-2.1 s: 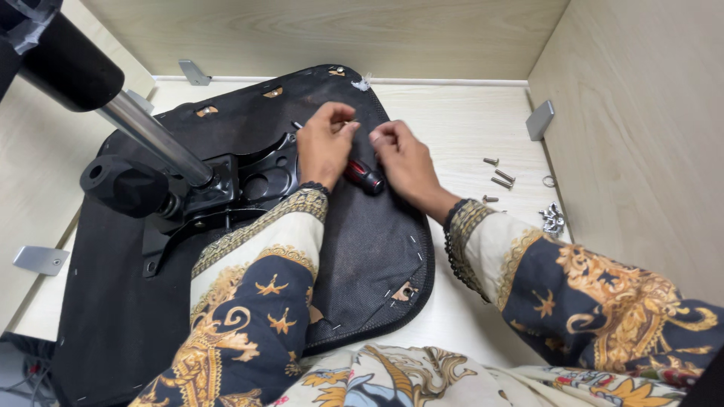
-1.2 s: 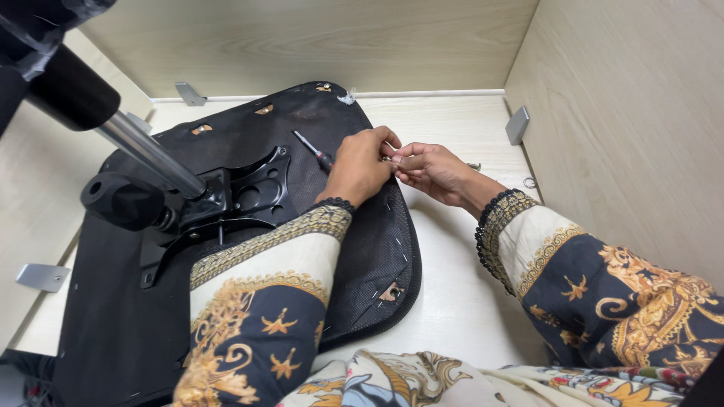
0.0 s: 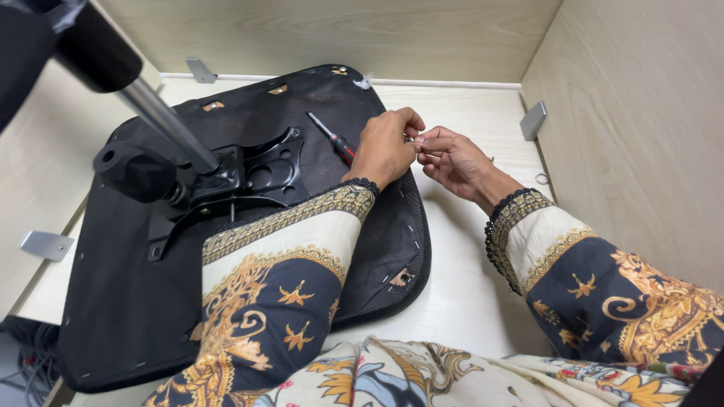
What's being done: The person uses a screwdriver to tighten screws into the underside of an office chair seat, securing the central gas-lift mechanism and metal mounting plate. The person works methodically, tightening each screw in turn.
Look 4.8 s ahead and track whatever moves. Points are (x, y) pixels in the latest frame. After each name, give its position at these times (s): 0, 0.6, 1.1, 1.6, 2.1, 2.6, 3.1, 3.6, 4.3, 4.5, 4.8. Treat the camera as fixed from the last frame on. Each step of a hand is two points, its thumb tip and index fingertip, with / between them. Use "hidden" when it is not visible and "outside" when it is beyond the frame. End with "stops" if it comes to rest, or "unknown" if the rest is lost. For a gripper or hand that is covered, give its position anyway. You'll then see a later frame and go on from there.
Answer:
red and black screwdriver: (338, 144) (338, 144) (338, 144) (338, 144) (338, 144) (338, 144) (338, 144) (345, 146) (366, 148) (366, 148) (373, 146)
silver screw: (413, 140) (406, 176) (402, 221) (444, 171) (508, 152) (508, 154) (486, 142) (497, 152) stops
left hand: (414, 144)/(418, 128) (410, 173)/(410, 157) (401, 212)/(403, 198) (439, 169)/(447, 152) (500, 154)/(502, 139) (495, 161)/(497, 153) (473, 154)/(477, 143) (398, 122)/(397, 96) (346, 171)/(340, 146) (349, 168)/(343, 143) (362, 166)/(345, 140)
right hand: (420, 143)/(423, 140) (413, 167)/(416, 166) (405, 202)/(410, 200) (449, 162)/(446, 159) (514, 156)/(511, 153) (514, 159)/(511, 159) (483, 151)/(481, 148) (395, 154)/(394, 145) (379, 176)/(386, 153) (381, 177)/(388, 151) (389, 175)/(394, 146)

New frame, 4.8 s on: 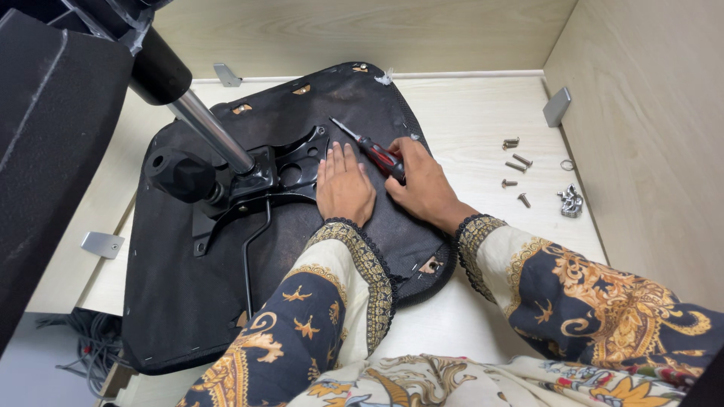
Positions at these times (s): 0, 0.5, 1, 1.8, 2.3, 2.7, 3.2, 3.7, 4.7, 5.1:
red and black screwdriver: (372, 150) (370, 147) (369, 144) (359, 150) (335, 155) (324, 159) (321, 152) (315, 153) (296, 156) (299, 163)
silver screw: (324, 226) (324, 226) (324, 226) (324, 226) (332, 210) (326, 208) stops
left hand: (363, 169)/(344, 144) (375, 171)/(354, 149) (342, 183)/(304, 163) (329, 213)/(318, 178) (329, 208)/(327, 187) (335, 205)/(332, 199) (334, 205)/(330, 202) (335, 204)/(332, 198) (344, 201)/(330, 202) (343, 203)/(331, 202)
right hand: (391, 178)/(394, 147) (391, 176)/(391, 148) (376, 149)/(387, 142) (359, 109)/(373, 123) (325, 124)/(344, 118) (309, 131)/(330, 85) (297, 112)/(327, 103) (303, 115)/(300, 108) (271, 122)/(263, 112) (267, 127)/(265, 120)

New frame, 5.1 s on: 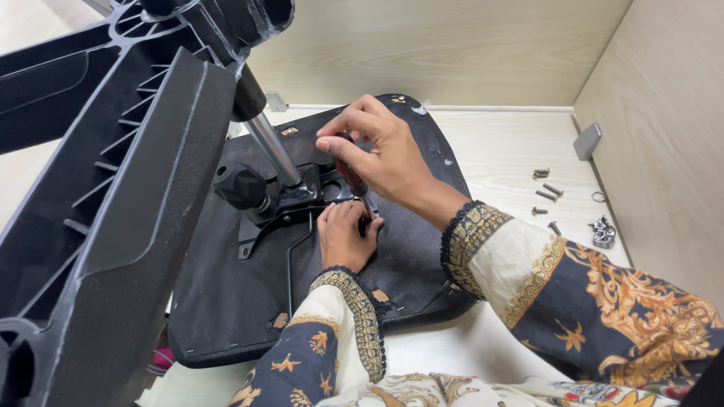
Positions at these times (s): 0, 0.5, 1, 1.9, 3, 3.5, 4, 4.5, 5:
red and black screwdriver: (352, 177) (371, 174) (361, 170) (363, 169) (357, 165) (367, 169) (359, 166) (361, 166) (354, 167)
right hand: (328, 145)/(325, 139) (350, 149)/(344, 124) (354, 143)/(351, 131) (350, 140)/(349, 118) (339, 154)/(341, 121) (341, 149)/(354, 123) (339, 157)/(337, 124) (342, 150)/(337, 129) (335, 153)/(336, 132)

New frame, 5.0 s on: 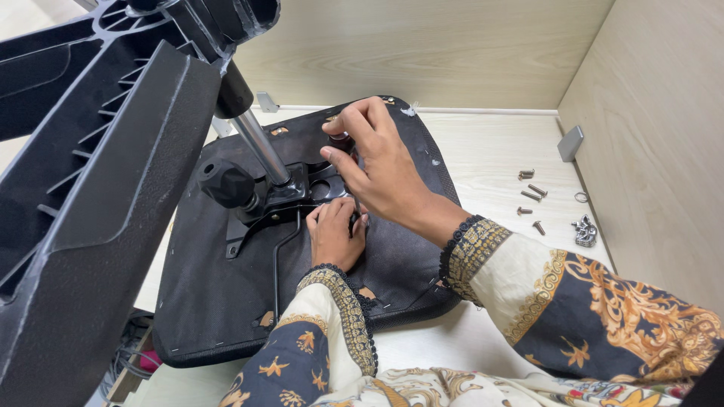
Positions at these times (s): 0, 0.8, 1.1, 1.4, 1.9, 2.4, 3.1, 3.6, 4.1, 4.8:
left hand: (364, 218)/(360, 212) (371, 221)/(360, 218) (367, 218)/(358, 218) (370, 217)/(356, 220) (372, 218)/(359, 219) (362, 218)/(358, 217) (365, 222)/(362, 219) (368, 223)/(365, 218) (379, 224)/(359, 219) (376, 223)/(355, 225)
right hand: (327, 151)/(329, 130) (335, 146)/(319, 130) (328, 147)/(324, 131) (330, 152)/(319, 134) (323, 159)/(326, 149) (335, 149)/(333, 118) (335, 161)/(341, 129) (337, 156)/(341, 113) (332, 149)/(330, 130) (328, 155)/(349, 142)

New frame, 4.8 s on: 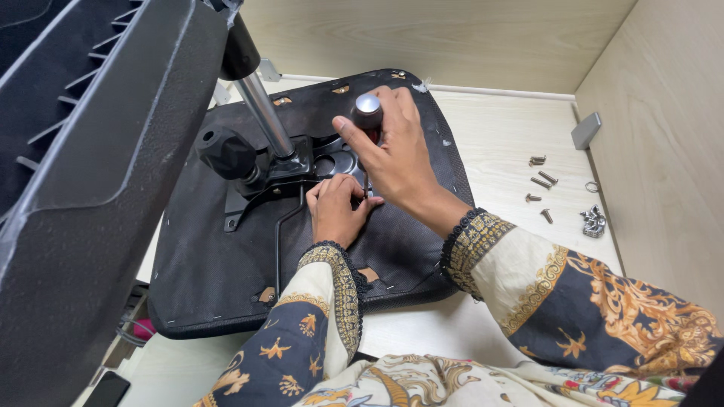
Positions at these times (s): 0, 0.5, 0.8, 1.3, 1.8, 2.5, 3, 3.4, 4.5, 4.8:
red and black screwdriver: (366, 142) (353, 141) (368, 133) (361, 136) (355, 134) (363, 132) (375, 131) (368, 142) (360, 114) (407, 140)
right hand: (339, 121)/(361, 109) (351, 122)/(342, 103) (337, 110)/(354, 96) (340, 113)/(346, 106) (332, 111)/(334, 92) (344, 115)/(343, 95) (363, 114)/(362, 95) (360, 122)/(360, 79) (339, 154)/(366, 113) (363, 176)/(376, 169)

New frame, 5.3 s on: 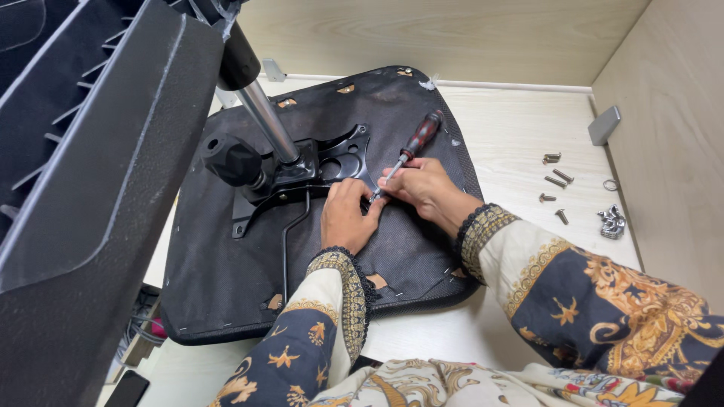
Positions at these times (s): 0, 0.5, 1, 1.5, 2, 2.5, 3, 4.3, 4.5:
red and black screwdriver: (413, 146) (411, 125) (383, 132) (373, 139) (365, 139) (362, 144) (351, 132) (388, 136) (388, 135)
silver screw: (372, 199) (375, 198) hidden hidden hidden hidden hidden (388, 190) (387, 192)
left hand: (384, 201)/(367, 199) (383, 202)/(370, 200) (381, 201)/(374, 193) (381, 203)/(373, 193) (383, 202)/(368, 201) (382, 205)/(371, 194) (384, 205)/(367, 199) (386, 195)/(381, 189) (391, 194)/(376, 192)
right hand: (385, 179)/(396, 164) (384, 180)/(397, 147) (364, 166)/(378, 152) (356, 155)/(376, 129) (337, 141)/(367, 105) (337, 139)/(366, 84) (340, 131)/(351, 91) (382, 113)/(376, 67) (386, 114)/(371, 74)

